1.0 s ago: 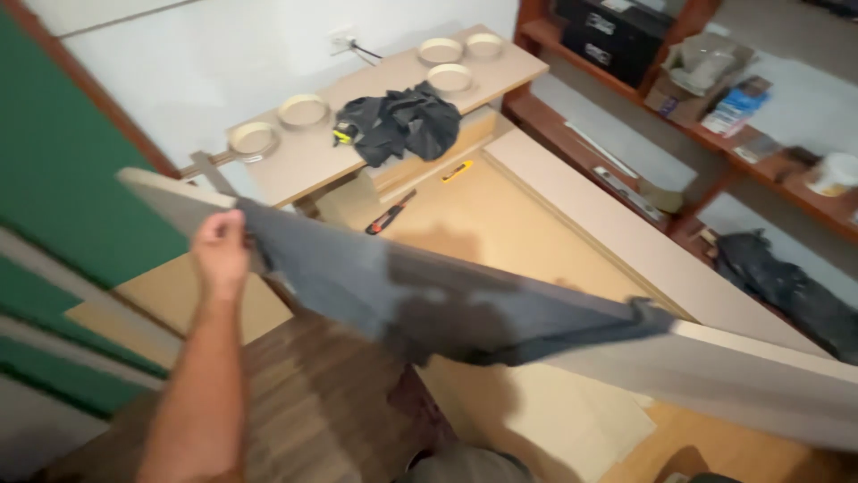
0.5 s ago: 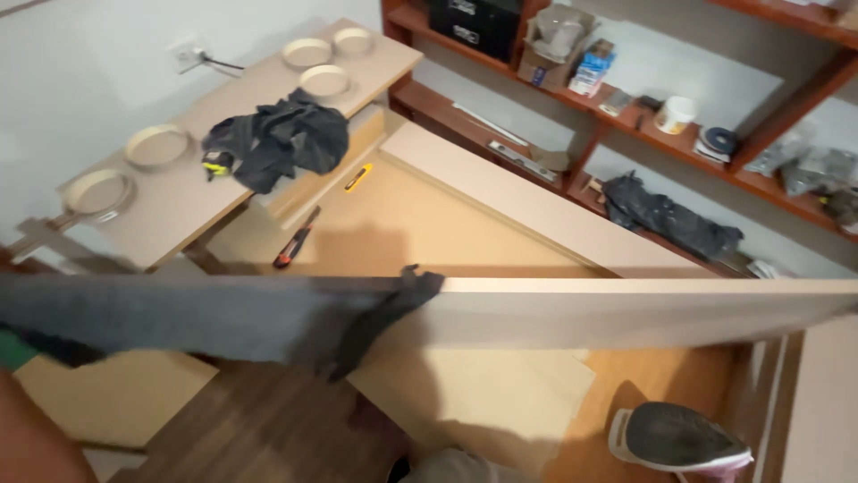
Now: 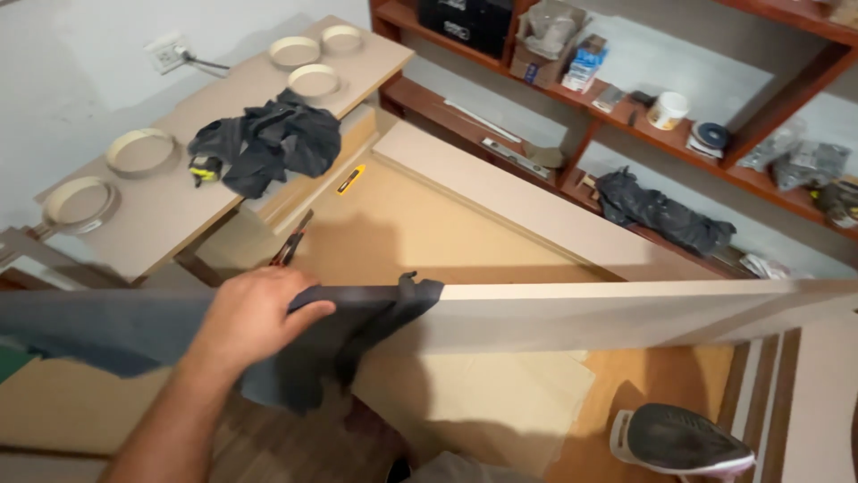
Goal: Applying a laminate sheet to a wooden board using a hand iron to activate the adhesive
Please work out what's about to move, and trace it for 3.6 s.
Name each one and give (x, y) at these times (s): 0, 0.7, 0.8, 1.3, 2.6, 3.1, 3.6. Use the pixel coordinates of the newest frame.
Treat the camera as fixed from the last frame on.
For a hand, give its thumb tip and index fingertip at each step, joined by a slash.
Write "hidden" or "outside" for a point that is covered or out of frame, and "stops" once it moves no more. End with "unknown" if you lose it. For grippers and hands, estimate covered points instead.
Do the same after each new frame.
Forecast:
long laminated wooden board: (436, 317) (414, 330) (413, 327) (437, 363) hidden hidden (535, 321)
dark grey pressing cloth: (214, 335) (191, 348) (194, 345) (309, 367) hidden hidden (408, 319)
small wooden block: hidden hidden hidden (584, 294) (631, 312) (559, 265) (663, 238)
left hand: (327, 305)/(314, 288) (336, 318)/(304, 307) (336, 327)/(307, 310) (337, 360)/(303, 350) unknown
right hand: (772, 212)/(767, 188) (412, 276)/(426, 283) (429, 284)/(444, 291) (532, 371)/(534, 382) (585, 293)/(586, 273) (554, 271)/(549, 253) (646, 236)/(599, 216)

